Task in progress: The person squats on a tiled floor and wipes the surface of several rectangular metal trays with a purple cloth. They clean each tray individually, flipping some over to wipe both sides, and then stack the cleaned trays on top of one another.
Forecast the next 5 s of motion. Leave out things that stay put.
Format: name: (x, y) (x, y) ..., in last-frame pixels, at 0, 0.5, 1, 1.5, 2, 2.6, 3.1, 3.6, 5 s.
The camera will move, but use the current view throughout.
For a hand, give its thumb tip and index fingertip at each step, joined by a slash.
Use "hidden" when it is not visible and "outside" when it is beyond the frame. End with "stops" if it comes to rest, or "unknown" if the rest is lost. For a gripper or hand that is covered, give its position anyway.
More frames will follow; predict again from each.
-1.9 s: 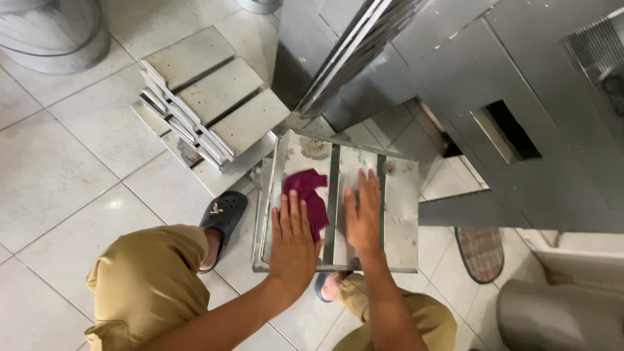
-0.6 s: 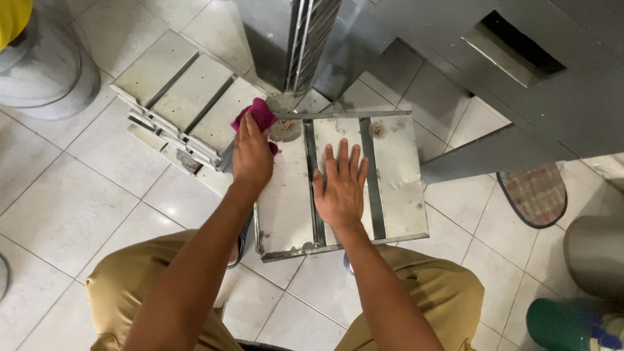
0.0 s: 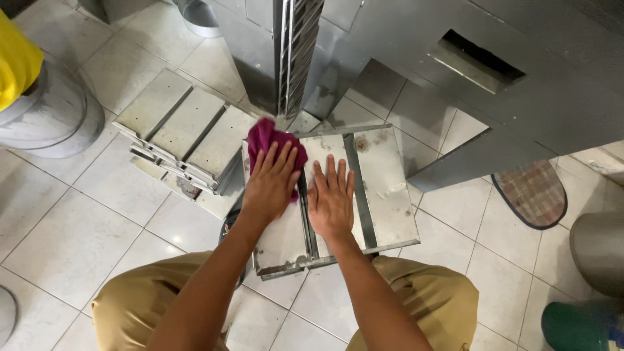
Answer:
purple cloth: (274, 149) (264, 161) (268, 152) (270, 158) (260, 165) (261, 188) (262, 180) (264, 200) (266, 178)
left hand: (300, 174)/(297, 150) (289, 192)/(289, 167) (289, 163)/(283, 141) (303, 178)/(289, 156) (293, 177)/(273, 158) (294, 202)/(271, 180) (289, 195)/(274, 171) (289, 226)/(275, 198) (292, 191)/(280, 167)

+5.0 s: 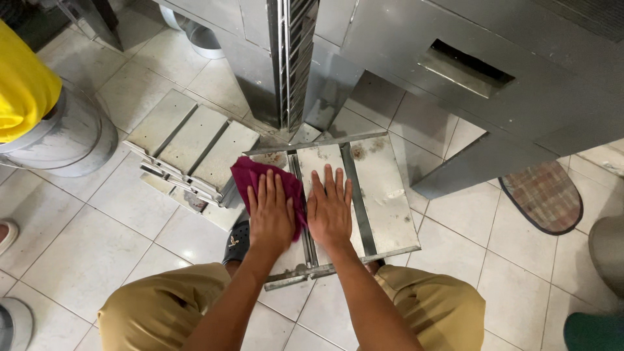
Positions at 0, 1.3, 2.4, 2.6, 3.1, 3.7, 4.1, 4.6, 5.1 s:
purple cloth: (265, 188) (276, 212) (267, 162) (252, 180) (259, 184) (258, 198) (265, 181) (260, 174) (268, 220)
left hand: (291, 199)/(279, 177) (251, 198)/(250, 185) (273, 247)/(256, 246) (275, 251)/(257, 251) (274, 250)/(253, 256) (271, 251)/(254, 255) (275, 249)/(257, 253) stops
right hand: (312, 193)/(312, 172) (305, 194)/(313, 172) (263, 180)/(261, 157) (251, 208)/(245, 184) (262, 212)/(260, 189) (260, 229)/(257, 205) (265, 213)/(265, 191) (262, 202)/(258, 179) (272, 256)/(268, 228)

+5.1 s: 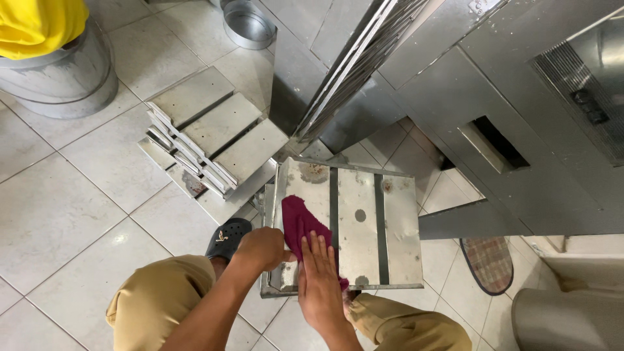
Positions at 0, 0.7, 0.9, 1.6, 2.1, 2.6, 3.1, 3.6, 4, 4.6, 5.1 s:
purple cloth: (306, 230) (308, 192) (291, 231) (302, 172) (292, 227) (294, 187) (290, 268) (283, 253) (301, 230) (328, 225) (318, 188)
left hand: (296, 259)/(274, 259) (297, 254)/(279, 262) (254, 208)/(256, 199) (299, 158)/(290, 149) (300, 221)/(283, 213) (306, 178)/(288, 175) (294, 256)/(284, 268) (287, 246)/(277, 254) (310, 231)/(288, 213) (345, 253)/(342, 227) (342, 207)/(329, 183)
right hand: (302, 266)/(304, 238) (296, 217)/(301, 193) (309, 243)/(301, 220) (382, 223)/(411, 212) stops

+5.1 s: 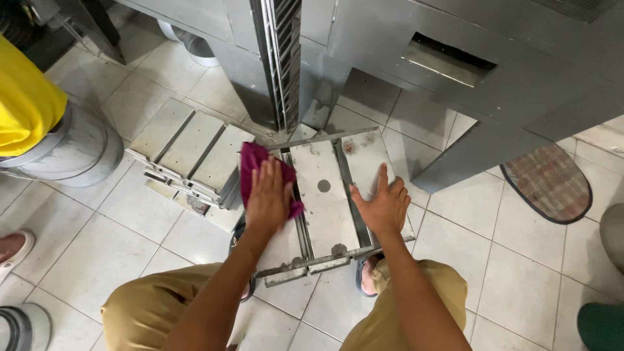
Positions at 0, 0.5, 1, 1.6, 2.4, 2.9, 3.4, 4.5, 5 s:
purple cloth: (264, 175) (265, 201) (280, 186) (281, 171) (246, 162) (264, 278) (239, 184) (253, 273) (287, 246)
left hand: (292, 185)/(278, 166) (294, 217)/(280, 193) (297, 206)/(302, 182) (281, 176)/(279, 165) (249, 172)/(246, 161) (250, 267)/(255, 279) (233, 177)/(241, 176) (253, 258)/(260, 266) (275, 223)/(285, 225)
right hand: (349, 188)/(385, 166) (349, 188)/(385, 168) (349, 189)/(385, 167) (350, 188)/(385, 166) (349, 189)/(384, 166) (353, 191)/(385, 167) (351, 192)/(385, 168) (352, 191)/(385, 169) (287, 281)/(300, 222)

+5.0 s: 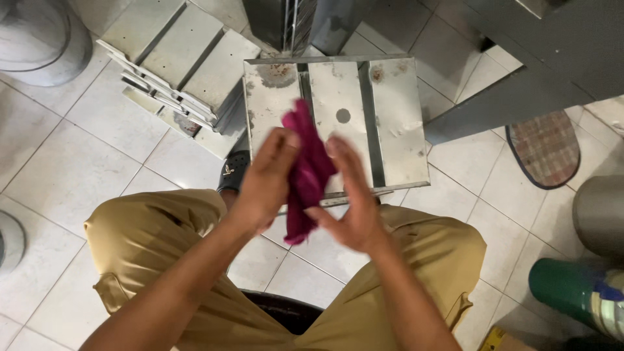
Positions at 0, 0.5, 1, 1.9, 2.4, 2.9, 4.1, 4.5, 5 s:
purple cloth: (305, 171) (325, 212) (304, 215) (275, 220) (263, 216) (274, 221) (285, 200) (375, 161) (349, 97)
left hand: (294, 142)/(304, 148) (304, 158)/(296, 123) (294, 150)/(289, 118) (291, 147)/(289, 120) (293, 149)/(289, 120) (292, 148)/(288, 120) (280, 147)/(288, 121) (280, 146)/(289, 120) (265, 136)/(234, 112)
right hand: (306, 208)/(328, 144) (337, 215)/(348, 206) (322, 214)/(331, 208) (270, 218)/(278, 209) (264, 213)/(270, 206) (275, 217)/(284, 214) (269, 211)/(270, 203) (363, 159)/(363, 152) (334, 103)/(334, 93)

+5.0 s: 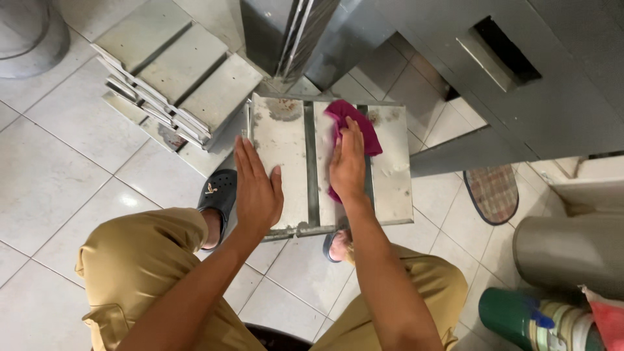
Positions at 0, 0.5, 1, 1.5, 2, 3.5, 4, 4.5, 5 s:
purple cloth: (353, 137) (294, 104) (279, 115) (290, 112) (271, 143) (261, 145) (248, 160) (251, 131) (268, 232)
left hand: (275, 167)/(248, 140) (257, 164)/(249, 142) (254, 163)/(251, 144) (262, 166)/(258, 148) (233, 141)/(234, 131) (248, 116)/(252, 108) (241, 127)/(249, 129) (256, 108)/(255, 92) (260, 195)/(256, 188)
right hand: (339, 140)/(340, 130) (280, 123)/(279, 112) (262, 137)/(259, 128) (278, 130)/(277, 117) (262, 175)/(255, 163) (298, 165)/(323, 132) stops

